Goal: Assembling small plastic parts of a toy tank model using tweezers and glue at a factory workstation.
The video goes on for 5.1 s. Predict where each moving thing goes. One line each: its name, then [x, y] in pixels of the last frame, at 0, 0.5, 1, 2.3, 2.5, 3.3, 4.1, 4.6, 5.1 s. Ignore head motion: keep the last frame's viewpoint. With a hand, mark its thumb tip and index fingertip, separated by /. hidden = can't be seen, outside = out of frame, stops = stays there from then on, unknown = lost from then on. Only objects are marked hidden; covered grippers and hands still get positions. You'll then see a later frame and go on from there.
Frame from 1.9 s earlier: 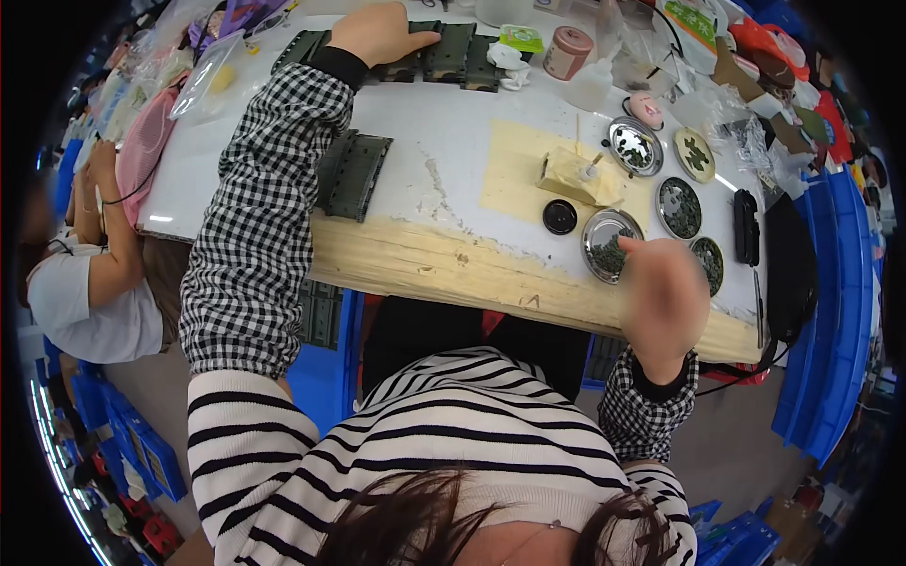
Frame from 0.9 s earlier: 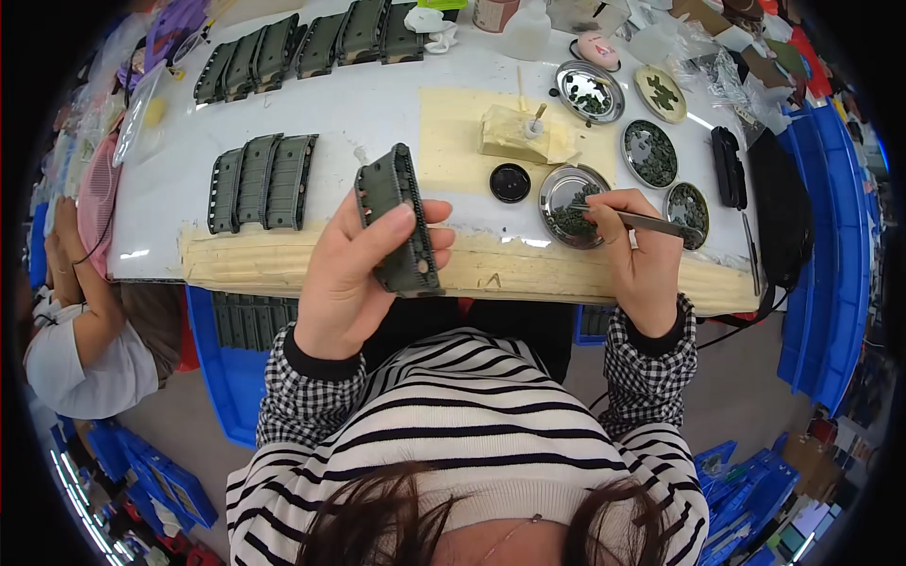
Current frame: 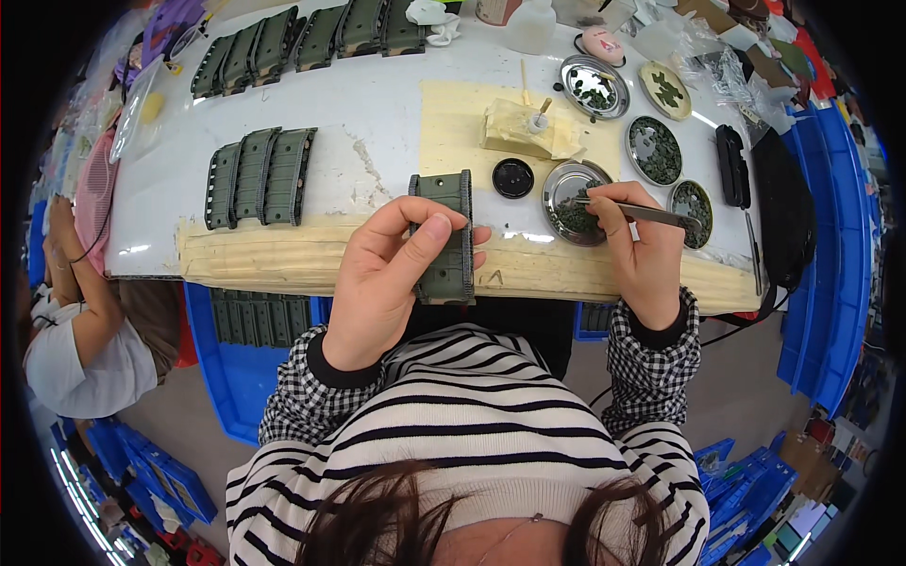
green camouflage toy tank hull: [443, 241] [484, 248] [485, 254] [439, 210] [437, 218] [417, 213] [425, 215] [426, 218] [427, 222]
metal tweezers: [637, 211] [605, 302] [589, 289] [631, 275] [615, 290] [593, 191] [599, 255] [595, 255] [592, 274]
left hand: [433, 217]/[453, 227] [483, 217]/[500, 238] [457, 202]/[491, 225] [454, 213]/[457, 154] [429, 202]/[433, 161] [402, 197]/[414, 173] [406, 194]/[422, 174] [408, 196]/[424, 176] [415, 203]/[420, 178]
right hand: [597, 201]/[597, 196] [534, 296]/[541, 252] [515, 292]/[525, 237] [624, 278]/[570, 236] [608, 299]/[560, 254] [547, 179]/[542, 173] [548, 240]/[522, 222] [538, 237]/[517, 223] [530, 255]/[518, 239]

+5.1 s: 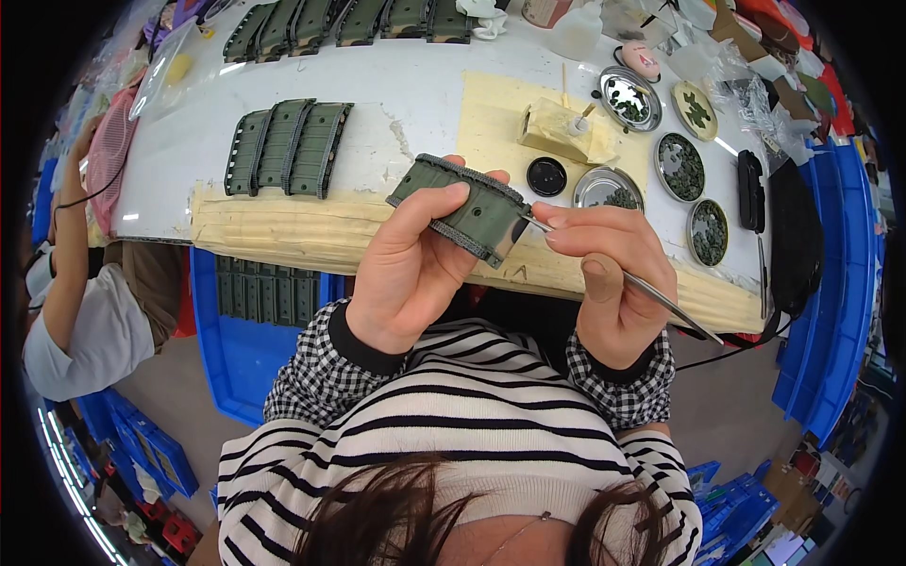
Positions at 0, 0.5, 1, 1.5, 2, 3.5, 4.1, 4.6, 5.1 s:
green camouflage toy tank hull: [462, 209] [460, 219] [470, 221] [470, 220] [470, 223] [552, 271] [546, 279] [544, 279] [471, 194]
metal tweezers: [623, 276] [617, 309] [613, 333] [610, 332] [608, 331] [645, 311] [650, 273] [648, 273] [623, 210]
left hand: [453, 188]/[458, 165] [445, 203]/[460, 160] [455, 204]/[470, 159] [455, 204]/[470, 158] [452, 208]/[463, 161] [528, 206]/[547, 242] [524, 208]/[533, 261] [522, 207]/[534, 259] [453, 189]/[447, 121]
right hand: [565, 251]/[555, 235] [565, 297]/[560, 263] [547, 345]/[560, 287] [541, 331]/[559, 283] [553, 305]/[554, 280] [575, 306]/[585, 256] [618, 265]/[586, 247] [610, 264]/[580, 246] [585, 189]/[576, 184]

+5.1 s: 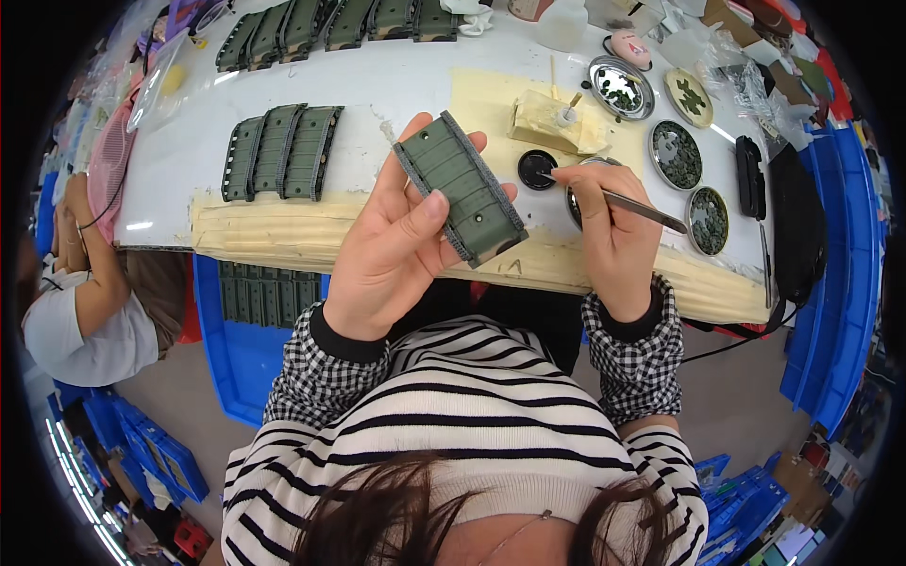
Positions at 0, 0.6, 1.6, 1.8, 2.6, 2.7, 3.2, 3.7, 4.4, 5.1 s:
green camouflage toy tank hull: [459, 190] [447, 181] [461, 181] [463, 184] [471, 177] [471, 167] [475, 167] [473, 169] [470, 171] [475, 160]
metal tweezers: [616, 200] [646, 220] [604, 287] [601, 291] [656, 293] [663, 291] [606, 324] [598, 318] [598, 321] [668, 283]
left hand: [439, 185]/[434, 118] [415, 171]/[418, 124] [437, 172]/[432, 126] [434, 173]/[435, 127] [374, 157]/[432, 124] [366, 147]/[433, 119] [424, 155]/[440, 99] unknown
right hand: [576, 179]/[567, 174] [608, 191]/[583, 184] [540, 271]/[532, 242] [535, 273]/[530, 245] [703, 326]/[612, 254] [706, 326]/[618, 248] [532, 323]/[543, 266] [533, 307]/[539, 259] [537, 303]/[537, 260] [691, 336]/[649, 230]

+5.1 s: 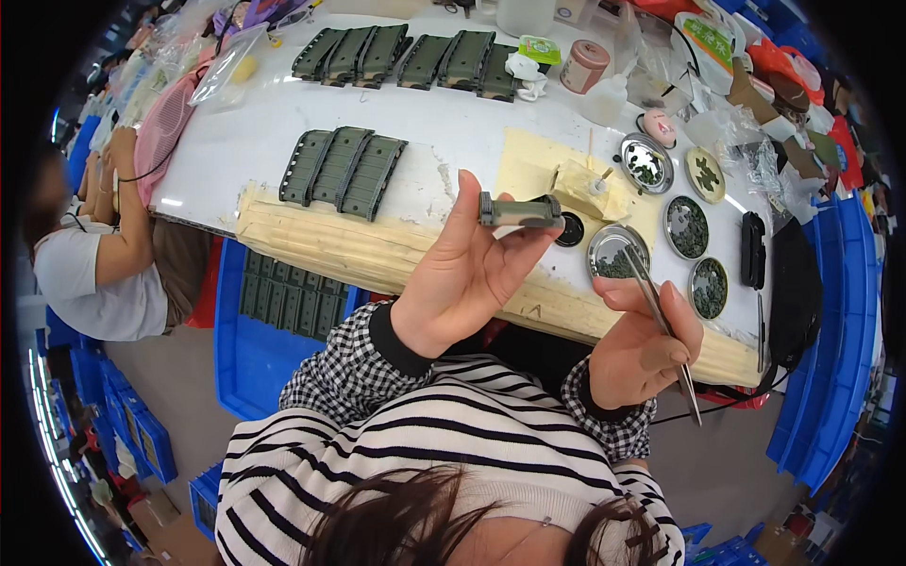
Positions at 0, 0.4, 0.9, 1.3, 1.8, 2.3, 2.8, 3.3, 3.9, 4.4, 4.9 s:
green camouflage toy tank hull: [521, 212] [523, 209] [538, 227] [557, 340] [543, 283] [542, 280] [542, 283] [544, 285] [548, 288] [547, 286] [536, 283]
metal tweezers: [664, 328] [648, 331] [625, 277] [627, 342] [699, 218] [681, 213] [673, 253] [654, 325] [609, 350] [607, 354] [732, 303]
left hand: [446, 175]/[524, 203] [466, 173]/[531, 199] [479, 187]/[543, 216] [527, 329]/[576, 345] [548, 295]/[563, 253] [540, 296]/[554, 254] [537, 298]/[551, 255] [538, 304]/[552, 263] [547, 306]/[546, 273] [552, 300]/[552, 265] [546, 290]/[551, 263]
right hand: [680, 372]/[653, 286] [643, 331]/[629, 272] [563, 260]/[602, 233] [571, 336]/[569, 305] [694, 217]/[700, 210] [684, 214]/[691, 210] [704, 221]/[704, 204] [602, 279]/[613, 260] [601, 289]/[605, 258] [593, 295]/[593, 256] [714, 287]/[719, 283]

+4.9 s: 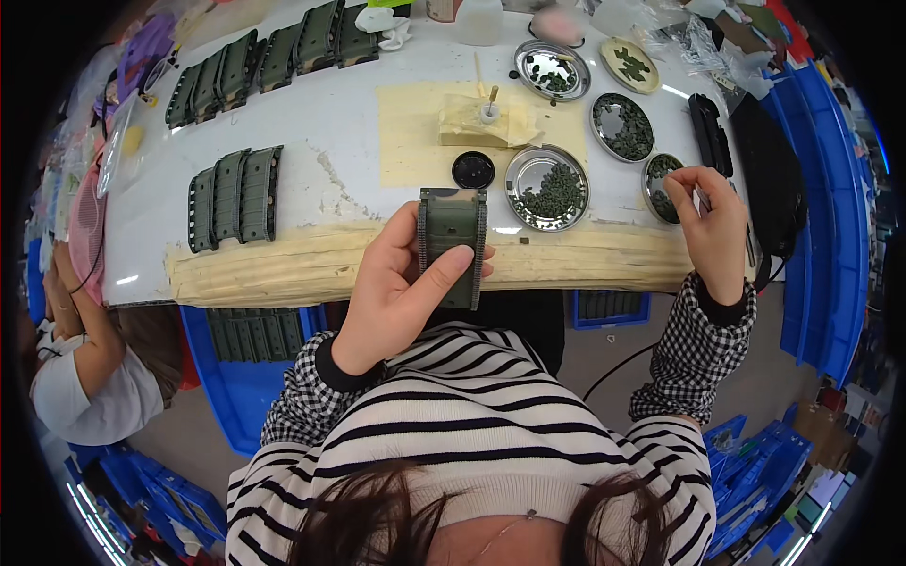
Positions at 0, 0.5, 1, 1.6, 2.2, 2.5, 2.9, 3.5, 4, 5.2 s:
green camouflage toy tank hull: [452, 246] [441, 249] [461, 266] [449, 259] [462, 263] stops
metal tweezers: [701, 200] [535, 289] [547, 321] [573, 307] [548, 288] [536, 317] [692, 210] [670, 185] [518, 327] [526, 300]
left hand: [463, 251]/[463, 217] [453, 251]/[445, 195] [458, 255]/[471, 263] [463, 262]/[469, 262] [470, 281]/[461, 222] [466, 282]/[451, 223] [466, 267]/[395, 164] [467, 269]/[403, 166] [469, 253]/[489, 227] [460, 279]/[456, 187]
right hand: [673, 186]/[678, 180] [539, 249]/[535, 237] [484, 263]/[486, 244] [508, 244]/[509, 225] [516, 231]/[508, 208] [515, 251]/[499, 222] [662, 185]/[667, 175] [672, 178]/[674, 171] [508, 259]/[491, 229] [488, 234]/[485, 216]

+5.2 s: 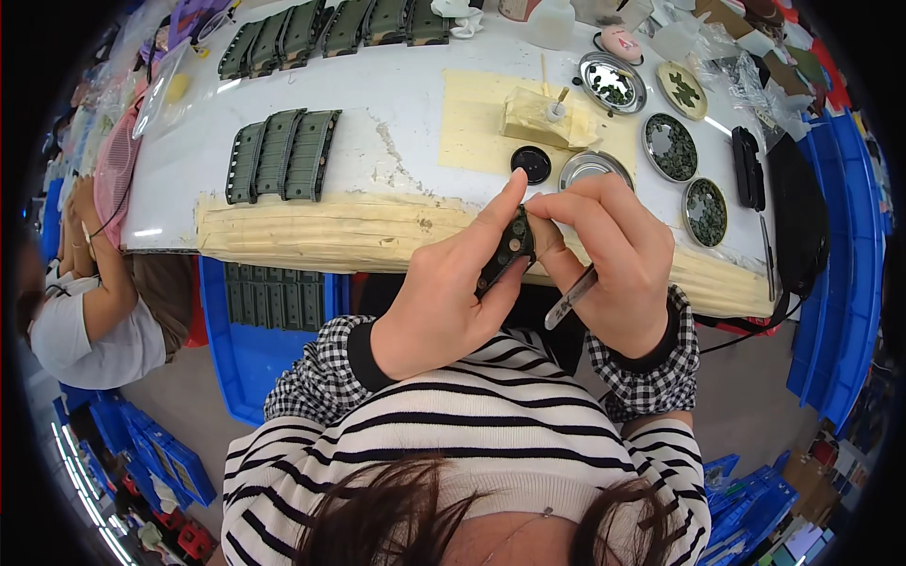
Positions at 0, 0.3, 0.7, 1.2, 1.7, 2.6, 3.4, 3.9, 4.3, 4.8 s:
green camouflage toy tank hull: [510, 249] [509, 249] [506, 232] [473, 225] [481, 241] [485, 240] [498, 216] [464, 200] [461, 224] [466, 243]
metal tweezers: [575, 293] [568, 315] [599, 302] [609, 122] [638, 185] [618, 142] [619, 202] [630, 223] [638, 238] [627, 269]
thin glue applicator stick: [561, 98] [561, 98] [561, 98] [557, 96] [557, 141] [565, 105] [537, 169] [572, 100] [560, 97] [560, 97]
left hand: [507, 266]/[522, 175] [510, 262]/[520, 167] [514, 245]/[515, 166] [458, 174]/[498, 159] [462, 176]/[524, 173] [479, 190]/[513, 199] [504, 220]/[514, 181] [486, 203]/[483, 164] [448, 173]/[481, 178] [450, 174]/[501, 192]
right hand: [545, 225]/[549, 206] [540, 245]/[536, 213] [549, 232]/[551, 183] [582, 117]/[576, 93] [587, 127]/[574, 120] [582, 102]/[585, 93] [556, 150]/[550, 150] [599, 99]/[597, 87] [566, 170]/[567, 141] [578, 289]/[593, 216]

